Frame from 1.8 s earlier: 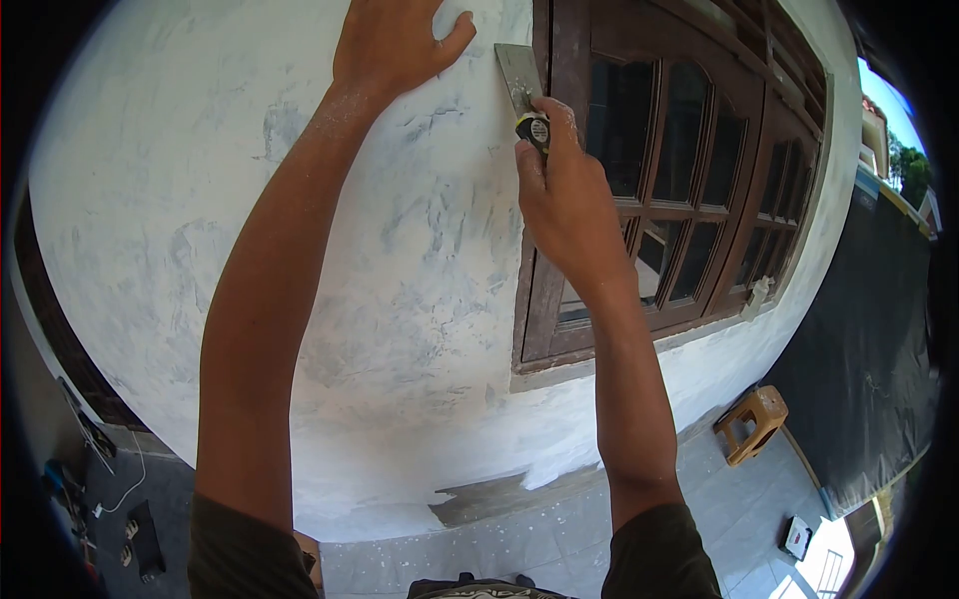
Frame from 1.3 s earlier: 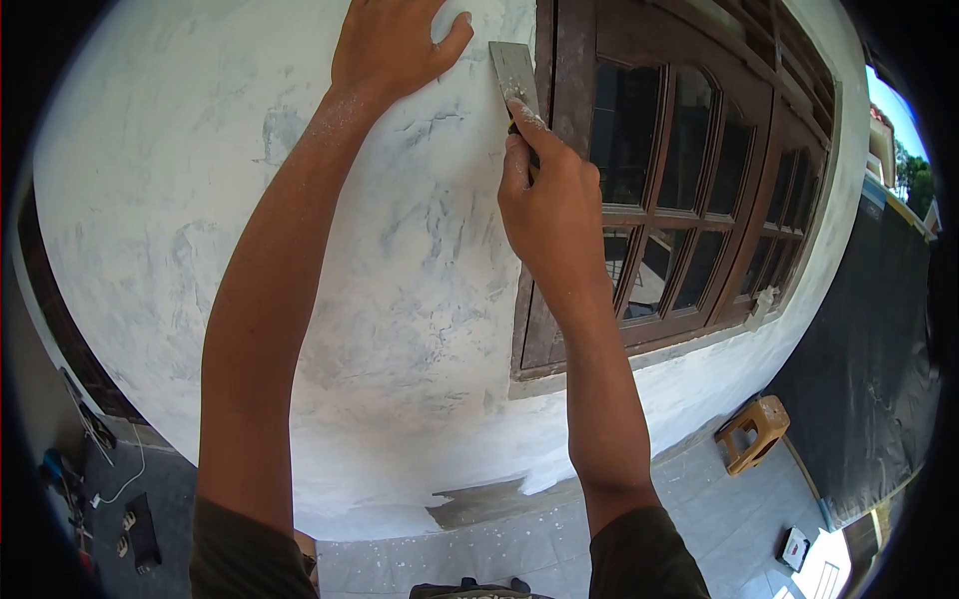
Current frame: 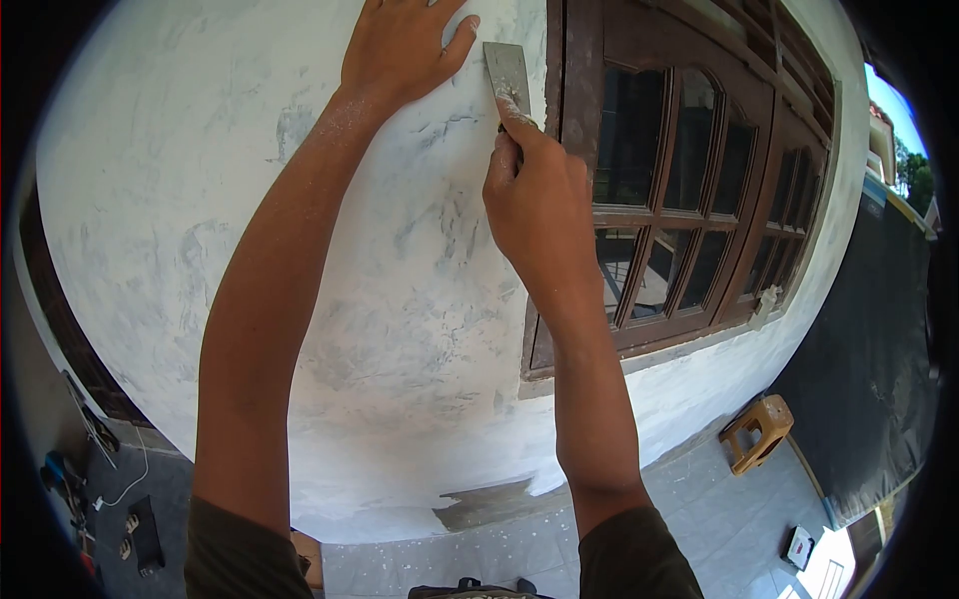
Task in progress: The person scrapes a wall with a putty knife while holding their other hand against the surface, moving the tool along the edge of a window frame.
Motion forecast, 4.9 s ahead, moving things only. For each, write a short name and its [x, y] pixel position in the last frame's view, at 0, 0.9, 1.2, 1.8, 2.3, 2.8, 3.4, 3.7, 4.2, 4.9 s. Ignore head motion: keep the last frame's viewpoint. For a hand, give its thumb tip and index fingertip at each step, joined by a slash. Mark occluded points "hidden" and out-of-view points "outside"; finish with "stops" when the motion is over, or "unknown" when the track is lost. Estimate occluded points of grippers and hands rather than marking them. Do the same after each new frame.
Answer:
putty knife with black and yellow handle: [514, 108] [516, 126] [518, 120] [518, 81] [521, 90] [525, 114] [519, 96] [521, 122] [524, 76] [523, 84]
right hand: [510, 139]/[506, 112] [510, 154]/[509, 126] [509, 153]/[510, 125] [514, 114]/[510, 92] [513, 124]/[515, 92] [518, 143]/[518, 112] [514, 130]/[513, 100] [517, 152]/[516, 119] [520, 109]/[519, 77] [514, 104]/[512, 79]

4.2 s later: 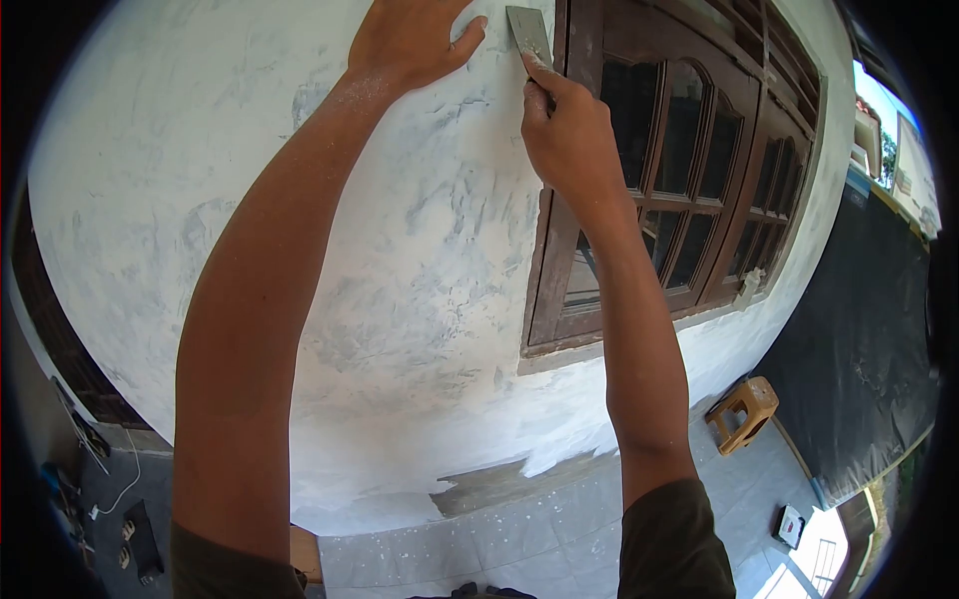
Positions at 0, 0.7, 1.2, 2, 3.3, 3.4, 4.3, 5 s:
putty knife with black and yellow handle: [536, 64] [534, 72] [532, 53] [530, 52] [534, 77] [533, 59] [533, 39] [530, 39]
right hand: [532, 94]/[530, 66] [528, 89]/[523, 67] [526, 80]/[520, 58] [526, 75]/[518, 52] [530, 96]/[520, 78] [528, 77]/[517, 63] [529, 64]/[519, 47] [524, 63]/[518, 47]

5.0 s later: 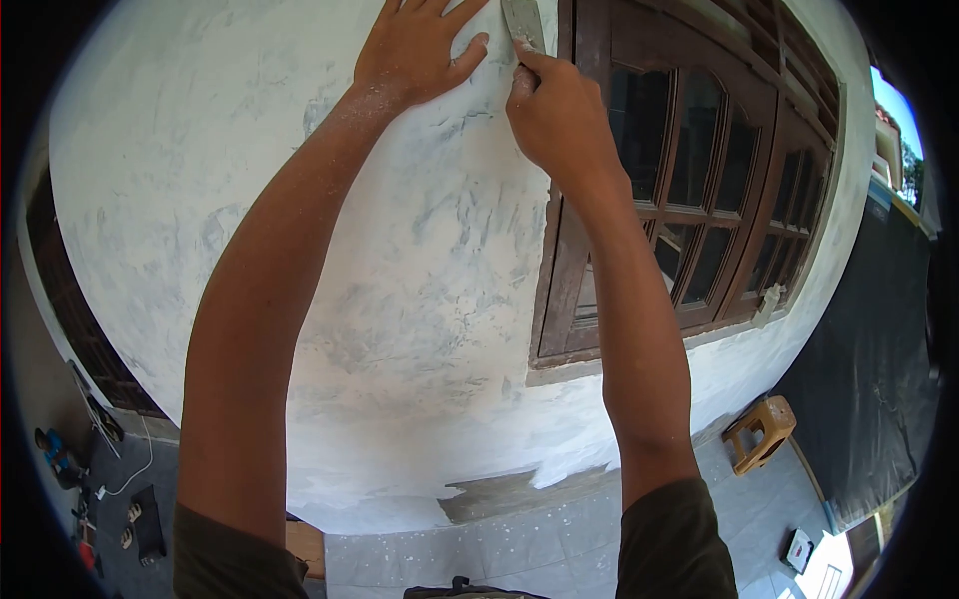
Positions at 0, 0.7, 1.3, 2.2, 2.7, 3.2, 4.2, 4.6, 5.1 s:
putty knife with black and yellow handle: [529, 51] [529, 70] [534, 48] [530, 50] [515, 49] [530, 60] stops
right hand: [523, 75]/[519, 59] [525, 92]/[523, 70] [526, 72]/[524, 52] [518, 59]/[543, 48] [543, 66]/[557, 34] [527, 44]/[548, 16] [516, 59]/[553, 17] [507, 67]/[551, 19] [510, 66]/[552, 21]

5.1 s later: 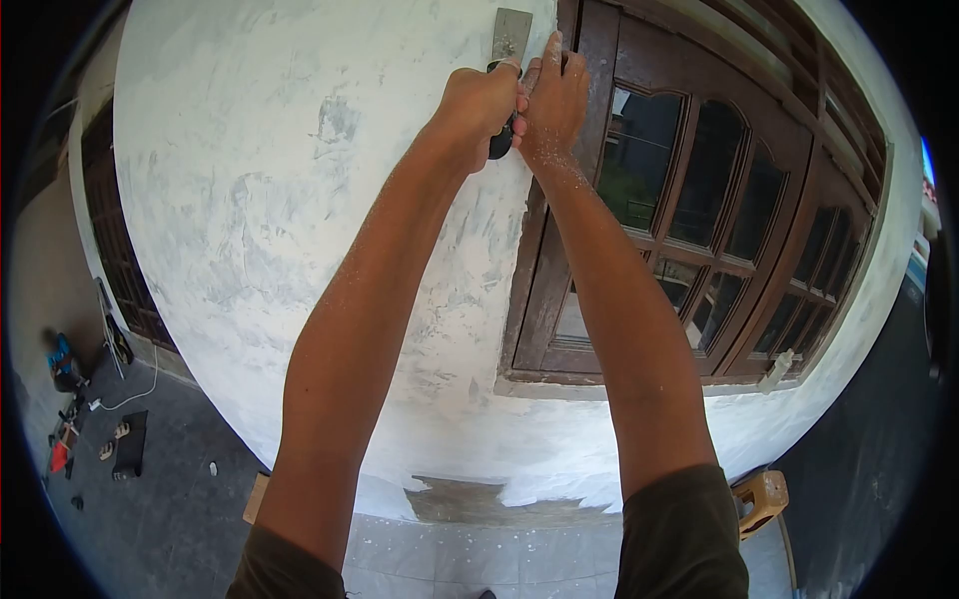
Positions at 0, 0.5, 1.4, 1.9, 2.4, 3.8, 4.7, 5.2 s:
putty knife with black and yellow handle: [505, 72] [508, 50] [513, 35] [511, 36] [513, 52] [511, 57] [512, 70] [510, 111]
left hand: [519, 64]/[519, 91] [522, 45]/[524, 69] [526, 31]/[528, 54] [524, 33]/[526, 58] [527, 45]/[531, 72] [521, 52]/[525, 76] [524, 64]/[528, 90] [520, 101]/[525, 132]
right hand: [511, 80]/[554, 38] [511, 83]/[554, 37] [518, 75]/[556, 34] [513, 79]/[553, 37] [513, 86]/[555, 37] [532, 68]/[552, 37] [534, 65]/[551, 40] [535, 61]/[551, 38]

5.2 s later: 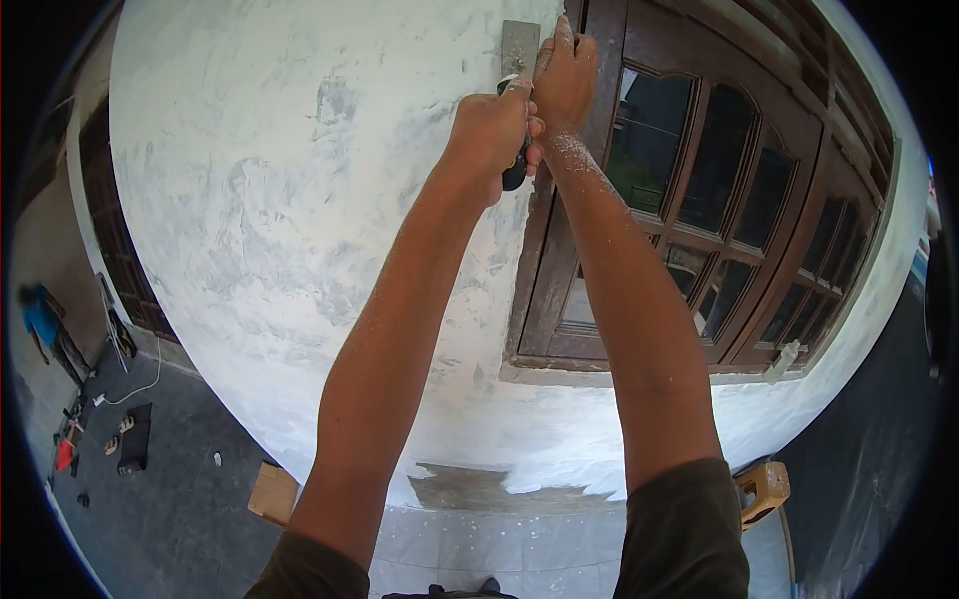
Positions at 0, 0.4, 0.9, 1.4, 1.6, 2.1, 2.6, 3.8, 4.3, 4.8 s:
putty knife with black and yellow handle: [515, 88] [515, 74] [512, 96] [516, 76] [520, 37] [517, 52] [521, 42] [523, 72] [514, 73] [513, 71]
left hand: [526, 78]/[532, 111] [526, 63]/[532, 93] [524, 84]/[529, 116] [527, 67]/[533, 95] [530, 29]/[537, 56] [527, 46]/[533, 71] [534, 35]/[541, 63] [536, 66]/[544, 100] [529, 69]/[536, 103] [527, 63]/[533, 94]

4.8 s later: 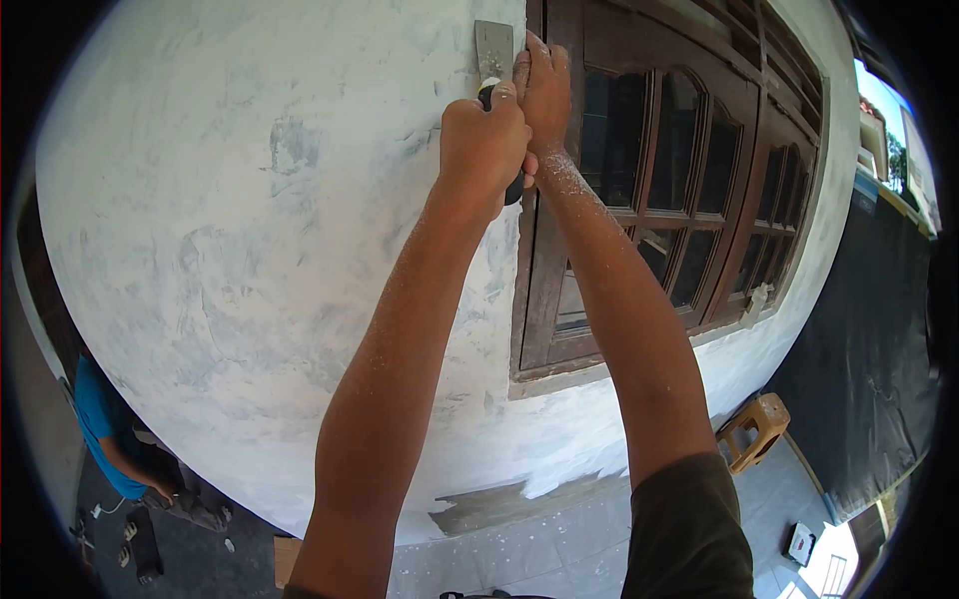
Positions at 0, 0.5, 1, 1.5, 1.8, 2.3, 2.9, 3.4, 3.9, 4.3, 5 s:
putty knife with black and yellow handle: [498, 90] [499, 58] [505, 45] [498, 50] [500, 27] [499, 29] [496, 44] [497, 0] outside [499, 12] [499, 94]
left hand: [513, 80]/[521, 113] [514, 53]/[521, 86] [517, 40]/[525, 72] [511, 43]/[521, 78] [513, 23]/[523, 52] [514, 23]/[519, 51] [509, 39]/[514, 68] outside/[516, 17] outside/[516, 24] [512, 4]/[517, 32] [511, 87]/[518, 119]
right hand: [517, 56]/[525, 32] [514, 64]/[523, 35] [513, 63]/[522, 33] [506, 71]/[527, 33] [509, 70]/[525, 32] [499, 73]/[524, 36] [503, 73]/[523, 35] [498, 72]/[524, 33] [509, 64]/[525, 34] [507, 66]/[524, 35] [518, 63]/[525, 35]

